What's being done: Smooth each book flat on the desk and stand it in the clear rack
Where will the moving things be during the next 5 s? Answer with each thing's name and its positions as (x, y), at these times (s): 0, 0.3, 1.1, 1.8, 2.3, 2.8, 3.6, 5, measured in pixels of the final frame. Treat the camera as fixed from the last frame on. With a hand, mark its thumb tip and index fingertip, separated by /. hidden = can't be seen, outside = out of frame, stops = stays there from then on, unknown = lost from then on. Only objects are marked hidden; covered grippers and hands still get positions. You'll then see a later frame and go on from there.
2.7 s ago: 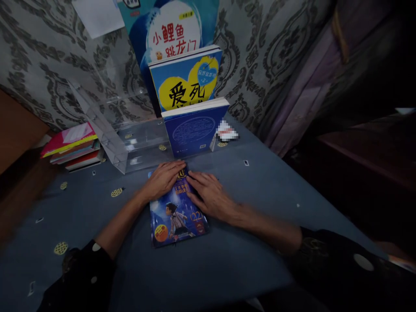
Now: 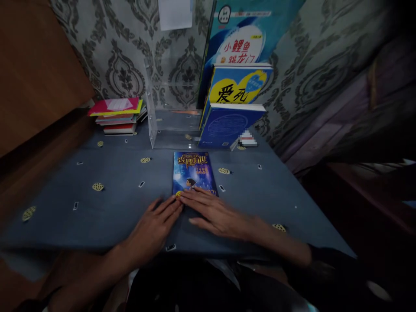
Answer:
blue illustrated book with gold title: (194, 178) (194, 178) (196, 179) (206, 174) (216, 152) (214, 162) (194, 170) (191, 171)
left hand: (167, 223)/(184, 207) (166, 222)/(185, 206) (183, 165)/(180, 156) (203, 142)/(198, 143) (205, 143)/(200, 134) (203, 148)/(198, 139) (218, 184)/(215, 172) (188, 169)/(189, 159)
right hand: (189, 221)/(177, 198) (173, 182)/(166, 170) (203, 179)/(202, 164) (217, 159)/(212, 148) (228, 154)/(225, 145) (229, 155)/(219, 151) (223, 162)/(222, 162) (218, 170)/(215, 176)

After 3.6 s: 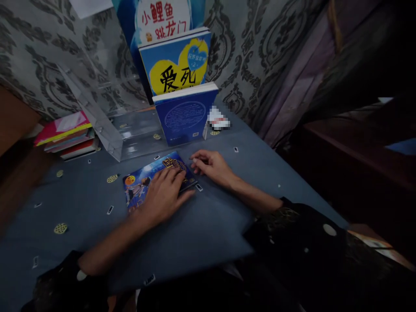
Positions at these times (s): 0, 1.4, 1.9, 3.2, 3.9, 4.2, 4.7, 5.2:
blue illustrated book with gold title: (159, 181) (155, 184) (170, 180) stops
left hand: (190, 188)/(186, 173) (156, 179)/(158, 166) (165, 183)/(162, 176) (166, 177)/(167, 167) (163, 161)/(168, 153) (169, 157)/(179, 149) (170, 161)/(183, 153) (187, 189)/(197, 183)
right hand: (191, 161)/(190, 161) (185, 174)/(184, 180) (181, 164)/(175, 158) (179, 176)/(175, 163) (173, 170)/(169, 157) (173, 170)/(171, 158) (184, 153)/(180, 144) (184, 150)/(179, 148)

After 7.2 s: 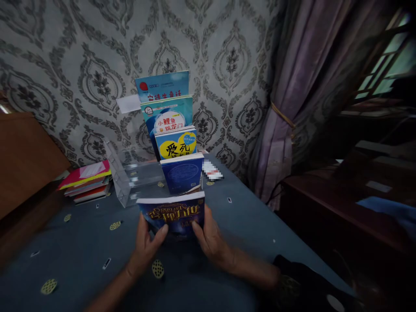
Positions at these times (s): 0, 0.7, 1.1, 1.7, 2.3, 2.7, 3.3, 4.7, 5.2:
blue illustrated book with gold title: (174, 221) (180, 187) (183, 161) (182, 171) stops
left hand: (164, 218)/(156, 200) (163, 200)/(158, 196) (169, 171)/(166, 163) (170, 175)/(163, 163) (168, 174)/(166, 164) stops
right hand: (193, 219)/(194, 194) (198, 192)/(198, 190) (196, 163)/(196, 160) (198, 170)/(197, 159) (196, 172)/(193, 166) (196, 173)/(194, 165) (196, 174)/(194, 163) stops

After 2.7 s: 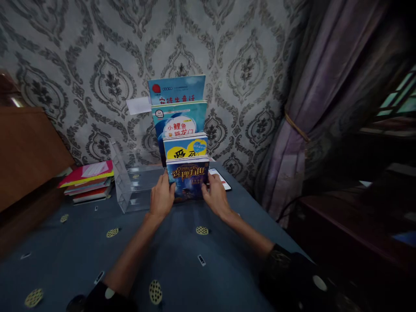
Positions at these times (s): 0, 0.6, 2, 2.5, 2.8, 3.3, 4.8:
left hand: (172, 183)/(171, 172) (172, 183)/(170, 173) (171, 183)/(171, 173) (171, 184)/(171, 171) (171, 184)/(171, 170) (169, 186)/(168, 171) (108, 183)/(102, 179)
right hand: (203, 183)/(201, 175) (203, 184)/(201, 172) (203, 185)/(201, 172) (203, 183)/(201, 170) (203, 183)/(202, 170) (204, 186)/(203, 173) (181, 236)/(175, 235)

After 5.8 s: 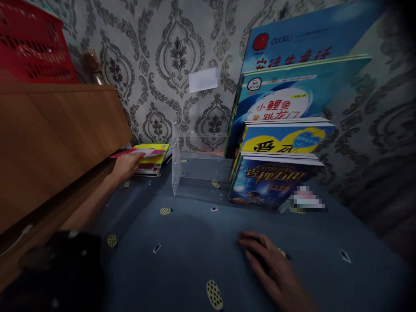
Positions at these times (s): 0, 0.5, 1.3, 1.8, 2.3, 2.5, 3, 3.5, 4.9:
thin pink book: (138, 153) (142, 237) (143, 237) (200, 274) (242, 278) (232, 279) stops
left hand: (137, 164)/(144, 158) (134, 188)/(141, 187) (132, 212)/(132, 199) (182, 244)/(188, 224) (211, 235)/(214, 223) (203, 235)/(208, 226) (202, 237)/(205, 228) (200, 236)/(208, 228) (241, 234)/(250, 226)
right hand: (246, 251)/(236, 247) (244, 250)/(236, 247) (245, 252)/(233, 248) (251, 252)/(237, 245) (254, 258)/(241, 246) (250, 268)/(236, 252) (197, 224)/(188, 215) (211, 227)/(205, 216) (252, 214)/(239, 203)

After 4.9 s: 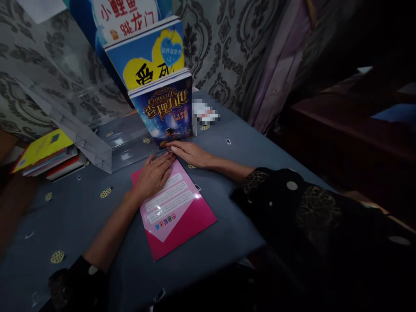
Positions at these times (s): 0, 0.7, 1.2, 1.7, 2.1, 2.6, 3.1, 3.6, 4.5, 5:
left hand: (171, 168)/(177, 158) (177, 178)/(183, 169) (194, 213)/(206, 199) (206, 244)/(221, 225) (206, 254)/(216, 228) (136, 201)/(145, 190) (138, 201)/(143, 188) (145, 204)/(146, 189) (145, 202)/(146, 186) (143, 193)/(145, 177)
right hand: (171, 148)/(162, 146) (171, 158)/(164, 155) (173, 163)/(165, 158) unknown

